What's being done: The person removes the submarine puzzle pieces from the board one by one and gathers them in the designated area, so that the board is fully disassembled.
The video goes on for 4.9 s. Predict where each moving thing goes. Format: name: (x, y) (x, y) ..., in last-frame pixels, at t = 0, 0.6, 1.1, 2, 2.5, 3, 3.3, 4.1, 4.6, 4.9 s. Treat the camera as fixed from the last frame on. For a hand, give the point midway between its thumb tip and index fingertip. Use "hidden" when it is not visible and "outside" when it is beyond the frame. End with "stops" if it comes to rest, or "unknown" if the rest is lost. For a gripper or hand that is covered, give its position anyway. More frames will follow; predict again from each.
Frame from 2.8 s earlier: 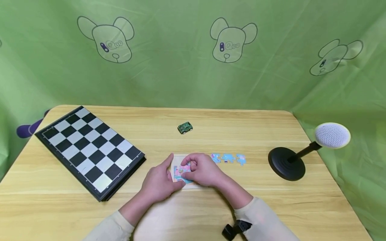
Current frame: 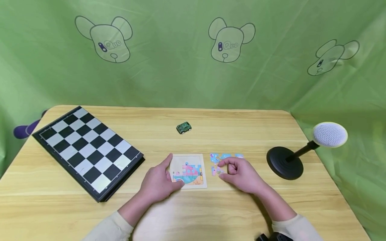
pink center puzzle piece: (188, 170) (188, 170) (188, 170) (188, 170) (188, 169) (187, 170) (187, 170) (195, 171) (211, 172) (220, 172)
right hand: (228, 171) (227, 171) (209, 170) (196, 171) (196, 170) (195, 172) (196, 172) (204, 173) (219, 174) (228, 173)

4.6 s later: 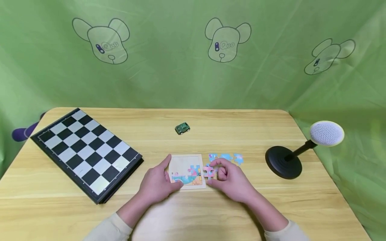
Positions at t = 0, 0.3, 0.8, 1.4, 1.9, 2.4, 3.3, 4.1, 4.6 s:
pink center puzzle piece: (209, 172) (218, 171) (228, 171) stops
right hand: (217, 173) (227, 172) (235, 172) (237, 173) (226, 173) (205, 171) (202, 171) stops

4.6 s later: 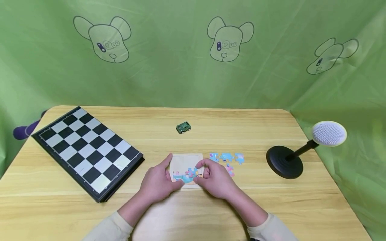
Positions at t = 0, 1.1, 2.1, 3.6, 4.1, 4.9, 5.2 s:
blue and pink edge puzzle piece: (192, 173) (223, 174) (240, 171) hidden (240, 170) stops
right hand: (204, 173) (233, 175) (251, 170) (216, 165) (196, 168) (190, 174) (191, 174)

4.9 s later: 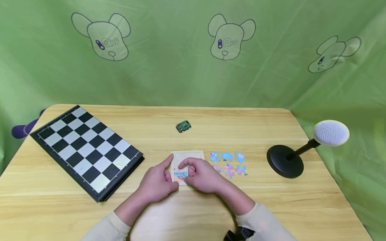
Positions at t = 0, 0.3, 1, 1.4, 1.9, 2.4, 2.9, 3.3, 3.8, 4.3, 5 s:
orange and blue corner puzzle piece: (179, 176) (179, 176) (178, 175) (178, 173) (186, 175) (203, 181) (214, 185) stops
right hand: (190, 173) (191, 174) (191, 175) (190, 173) (197, 174) (214, 180) (226, 185) (229, 188) (224, 181) (208, 174) (202, 175)

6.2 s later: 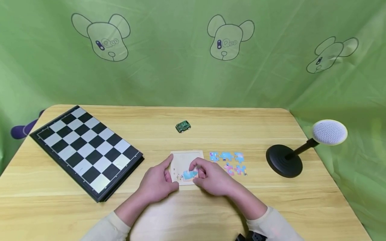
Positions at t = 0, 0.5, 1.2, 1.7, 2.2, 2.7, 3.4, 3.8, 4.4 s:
turquoise edge puzzle piece: (188, 175) (187, 176) (190, 180) (211, 180) (226, 182) (232, 186) (228, 186) hidden hidden
right hand: (201, 175) (199, 175) (202, 181) (223, 181) (237, 183) (244, 186) (235, 179) (215, 175) (207, 171)

